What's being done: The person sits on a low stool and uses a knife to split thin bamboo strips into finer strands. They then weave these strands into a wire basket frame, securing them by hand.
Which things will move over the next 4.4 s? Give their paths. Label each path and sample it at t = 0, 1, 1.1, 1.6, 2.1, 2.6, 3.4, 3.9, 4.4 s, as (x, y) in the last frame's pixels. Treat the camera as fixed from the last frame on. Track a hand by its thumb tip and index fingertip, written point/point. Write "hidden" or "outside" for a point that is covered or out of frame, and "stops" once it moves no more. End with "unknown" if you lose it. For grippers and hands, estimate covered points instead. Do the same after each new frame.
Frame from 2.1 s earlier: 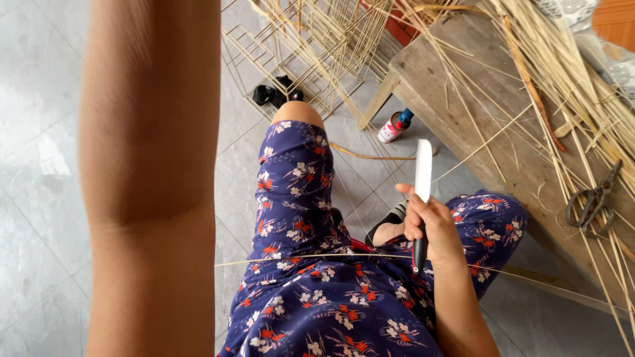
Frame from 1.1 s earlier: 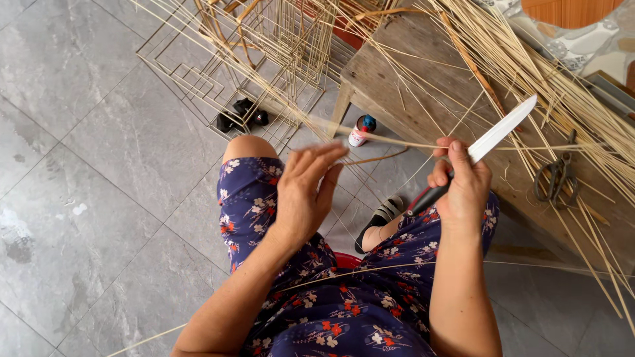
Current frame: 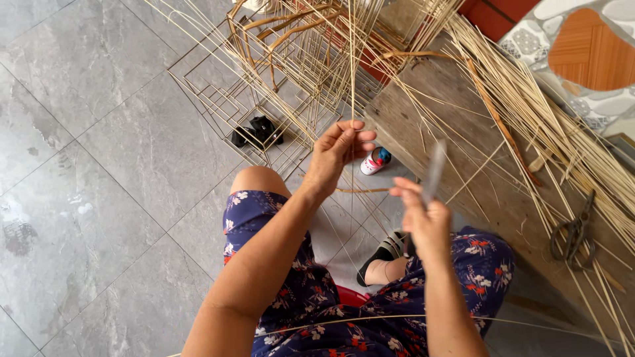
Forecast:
knife with black and red handle: (427, 196) (397, 86) (395, 86) (401, 96) (458, 166) (400, 97) (401, 91) (422, 146) (413, 184)
thin pale bamboo strand: (352, 84) (349, 38) (348, 39) (361, 54) hidden hidden (350, 50) (386, 92) (365, 97)
left hand: (349, 127)/(361, 125) (356, 88)/(347, 74) (358, 89)/(351, 74) (364, 97)/(364, 87) (365, 109)/(367, 100) (353, 99)/(356, 94) (347, 89)/(338, 78) (365, 109)/(364, 62) (360, 94)/(377, 90)
right hand: (411, 191)/(401, 182) (393, 83)/(392, 81) (391, 84)/(389, 81) (393, 96)/(397, 94) (440, 155)/(434, 150) (391, 97)/(391, 92) (384, 91)/(384, 88) (399, 145)/(401, 132) (393, 179)/(393, 174)

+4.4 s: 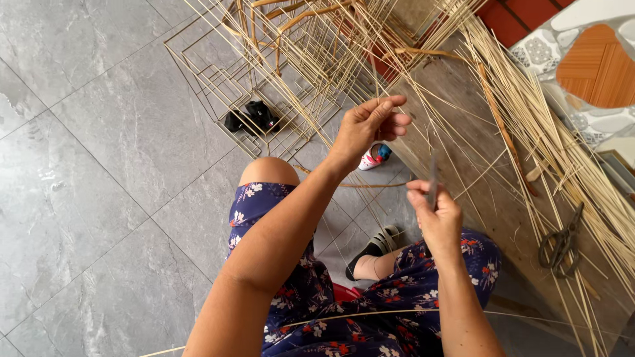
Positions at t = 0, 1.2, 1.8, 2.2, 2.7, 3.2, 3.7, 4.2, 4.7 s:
knife with black and red handle: (432, 198) (544, 259) (423, 165) (484, 199) (453, 221) (567, 241) (479, 176) (388, 80) (402, 96)
thin pale bamboo strand: (392, 104) (349, 116) (362, 110) (337, 107) (378, 124) (411, 150) (407, 74) hidden hidden
left hand: (388, 102)/(404, 98) (285, 73)/(303, 56) (348, 98)/(373, 89) (292, 77)/(308, 61) (376, 115)/(392, 104) (422, 172)/(418, 131) (413, 74)/(430, 68) (364, 35)/(324, 18) (362, 47)/(342, 29)
right hand: (412, 192)/(412, 185) (527, 235)/(525, 240) (401, 152)/(405, 158) (474, 187)/(474, 194) (443, 206)/(439, 191) (612, 216)/(589, 212) (463, 159)/(461, 138) (376, 80)/(372, 80) (383, 82)/(380, 83)

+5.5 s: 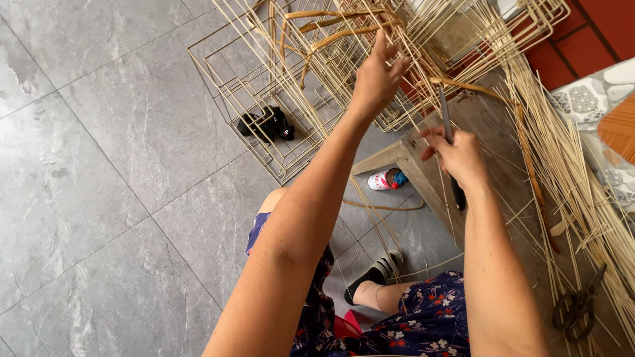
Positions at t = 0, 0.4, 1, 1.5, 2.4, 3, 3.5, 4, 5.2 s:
knife with black and red handle: (451, 147) (454, 129) (434, 127) (462, 160) (508, 210) outside outside outside outside
long thin bamboo strip: outside outside outside outside outside (381, 349) (372, 338) (248, 159) (367, 221)
left hand: (409, 55)/(382, 23) (403, 72)/(385, 48) (399, 77)/(385, 66) (400, 60)/(395, 44) (381, 74)/(377, 57) outside outside (267, 238)/(281, 227) (311, 243)/(318, 234)
right hand: (430, 136)/(423, 135) (439, 129)/(439, 133) (421, 129)/(431, 122) (441, 156)/(438, 155) (492, 203)/(492, 192) outside outside outside outside

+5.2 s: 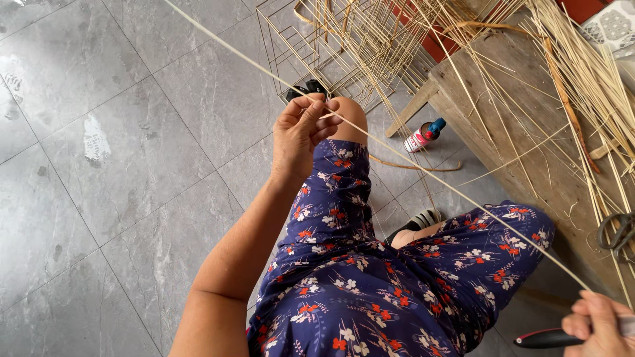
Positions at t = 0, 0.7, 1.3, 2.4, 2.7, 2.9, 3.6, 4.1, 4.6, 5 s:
knife with black and red handle: (605, 332) (454, 247) (452, 260) (497, 260) (518, 263) (534, 265) (483, 249) (528, 251) (502, 266) (475, 268)
long thin bamboo strip: (372, 137) (432, 211) (454, 235) (447, 249) (438, 247) (441, 244) (380, 242) (369, 231) (332, 235) (307, 233)
left hand: (318, 104)/(324, 101) (398, 209)/(407, 213) (434, 239)/(436, 238) (391, 263)/(407, 252) (356, 255)/(371, 242) (329, 246)/(347, 236) (411, 259)/(427, 232) (412, 238)/(428, 229) (396, 234)/(409, 231) (434, 233)/(448, 218)
right hand: (597, 298)/(587, 297) (458, 235)/(451, 206) (443, 257)/(447, 229) (494, 246)/(494, 237) (521, 249)/(520, 240) (539, 251)/(540, 243) (477, 241)/(479, 229) (537, 234)/(537, 223) (511, 263)/(516, 210) (477, 262)/(478, 209)

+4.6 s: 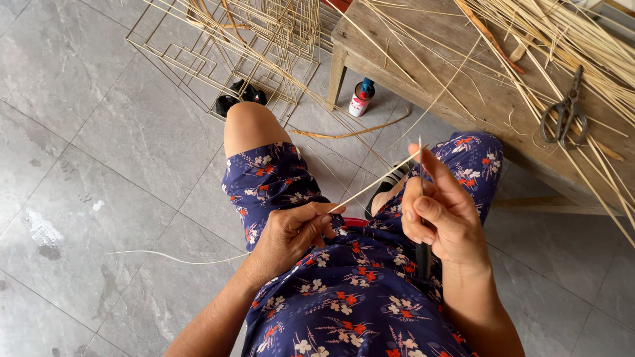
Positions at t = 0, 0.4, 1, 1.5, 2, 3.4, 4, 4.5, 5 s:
knife with black and red handle: (423, 208) (397, 221) (413, 225) (407, 240) (405, 240) (405, 235) (417, 234) (402, 243) (368, 224)
long thin bamboo strip: (278, 238) (242, 251) (235, 256) (242, 253) (241, 253) (244, 254) (266, 238) (266, 236) (314, 190)
left hand: (327, 214)/(342, 205) (347, 204)/(353, 185) (381, 193)/(387, 171) (383, 197)/(390, 174) (381, 195)/(389, 172) (387, 190)/(389, 171) (377, 189)/(380, 178) (394, 167)/(390, 146) unknown
right hand: (427, 202)/(418, 148) (396, 215)/(382, 163) (428, 223)/(412, 167) (426, 220)/(406, 169) (424, 222)/(403, 170) (421, 214)/(404, 164) (433, 208)/(411, 164) (414, 200)/(391, 160) (362, 192)/(336, 174)

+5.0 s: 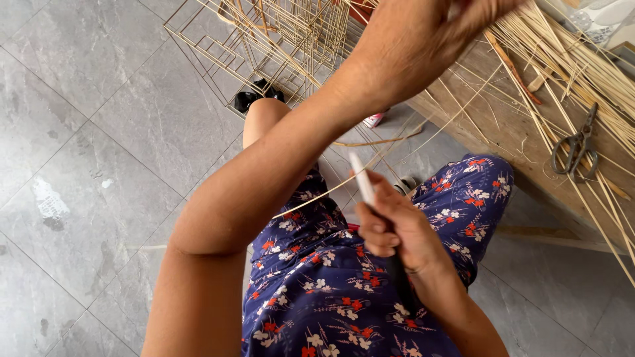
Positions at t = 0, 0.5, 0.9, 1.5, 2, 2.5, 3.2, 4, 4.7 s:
knife with black and red handle: (382, 228) (431, 225) (392, 217) (372, 220) (392, 220) (454, 211) (496, 184) (527, 204) (429, 241)
long thin bamboo strip: (332, 189) (437, 137) (382, 155) (368, 168) (371, 200) (443, 209) (471, 177) (394, 144) (321, 112)
fine split bamboo strand: hidden (537, 97) (467, 95) (471, 106) (413, 27) (369, 63) (434, 82) hidden hidden
right hand: (380, 196)/(355, 177) (434, 176)/(411, 147) (393, 183)/(370, 162) (372, 180)/(349, 171) (383, 198)/(366, 193) (438, 205)/(436, 203) (480, 172)/(481, 168) (562, 177)/(562, 178) (382, 214)/(370, 200)

